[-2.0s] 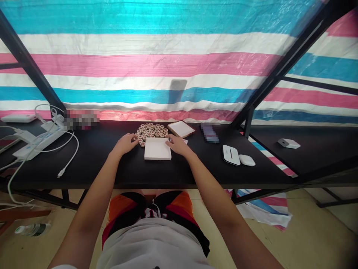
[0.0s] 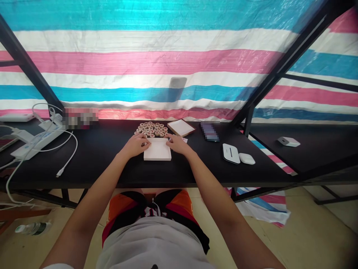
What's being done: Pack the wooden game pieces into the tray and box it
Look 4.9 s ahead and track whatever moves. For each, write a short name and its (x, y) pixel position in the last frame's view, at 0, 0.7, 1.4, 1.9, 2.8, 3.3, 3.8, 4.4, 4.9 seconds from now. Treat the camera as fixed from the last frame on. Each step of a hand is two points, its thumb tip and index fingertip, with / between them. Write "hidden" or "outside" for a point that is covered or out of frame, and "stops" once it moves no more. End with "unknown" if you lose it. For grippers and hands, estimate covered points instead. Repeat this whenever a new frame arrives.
round wooden chess piece: hidden hidden hidden hidden (140, 136) (139, 139) (145, 145) (147, 147) (149, 148)
left hand: (150, 144)/(149, 146) (142, 145)/(143, 144) (143, 144)/(141, 143) (146, 145)/(144, 144) (142, 140)/(144, 138) (139, 143)/(141, 142) (147, 148)/(147, 144) (151, 151)/(148, 151) (152, 152)/(151, 151)

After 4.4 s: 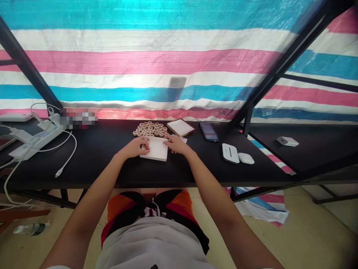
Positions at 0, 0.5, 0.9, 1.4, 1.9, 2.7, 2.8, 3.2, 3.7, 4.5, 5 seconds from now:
round wooden chess piece: hidden hidden hidden hidden hidden hidden hidden (133, 135) (137, 138) (146, 153) (146, 155)
left hand: (150, 151)/(148, 151) (151, 152)/(151, 151) (150, 152)/(151, 150) (147, 151)/(149, 150) (149, 150)/(150, 144) (147, 142)/(148, 139) (141, 137)/(143, 135) (135, 139)/(136, 135) (139, 140)/(139, 139) (148, 155)/(148, 156) (146, 159)/(148, 158)

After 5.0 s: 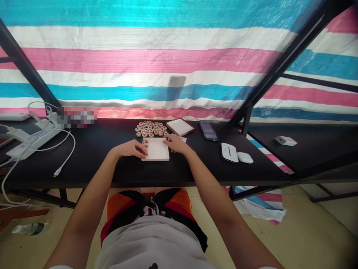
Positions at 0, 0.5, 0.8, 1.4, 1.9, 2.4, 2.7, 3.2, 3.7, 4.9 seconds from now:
round wooden chess piece: hidden hidden hidden (138, 136) (136, 138) (145, 137) (150, 140) (151, 141) hidden (151, 142)
left hand: (145, 158)/(147, 157) (145, 141)/(144, 144) (137, 140)/(139, 135) (138, 141)/(141, 136) (137, 139)/(137, 139) (146, 140)/(147, 139) (149, 143)/(151, 143) (150, 145)/(153, 144) (154, 148)/(155, 146) (139, 139)/(138, 138)

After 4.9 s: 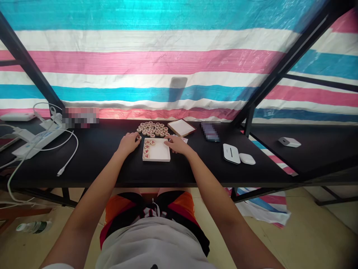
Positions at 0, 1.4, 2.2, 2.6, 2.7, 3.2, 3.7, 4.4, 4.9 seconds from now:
round wooden chess piece: (138, 137) (152, 146) stops
round wooden chess piece: hidden hidden hidden (140, 136) (139, 137) (153, 146) (153, 150) stops
left hand: (140, 139)/(140, 139) (144, 138)/(147, 137) (143, 139)/(147, 133) (140, 139)/(141, 138) (140, 140)/(140, 140) (155, 147)/(154, 146) (154, 146)/(153, 147) (138, 139)/(150, 134) (141, 139)/(145, 134)

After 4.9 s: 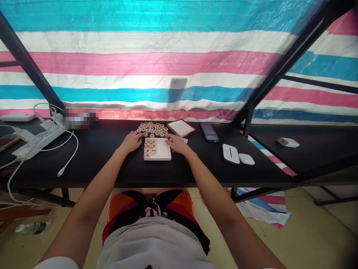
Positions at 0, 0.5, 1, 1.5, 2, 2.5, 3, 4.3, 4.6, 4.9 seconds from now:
round wooden chess piece: (145, 134) (143, 134) (154, 150) (155, 151) (153, 155) stops
round wooden chess piece: hidden hidden hidden hidden (168, 135) (169, 138) (169, 138) (158, 141) stops
left hand: (141, 140)/(145, 135) (145, 138)/(144, 136) (157, 152)/(155, 155) (157, 151)/(157, 149) (145, 137)/(147, 138) stops

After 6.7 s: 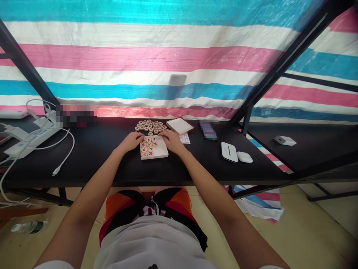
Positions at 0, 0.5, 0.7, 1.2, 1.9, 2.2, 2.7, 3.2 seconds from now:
round wooden chess piece: (164, 127) (164, 127) (165, 128) (167, 132) (157, 147) stops
right hand: (163, 137)/(157, 137) (170, 138)/(163, 131) (168, 137)/(163, 131) (167, 134)/(167, 134) (156, 148)/(156, 148) (168, 136)/(162, 132) (165, 136)/(160, 129) (164, 135)/(161, 131)

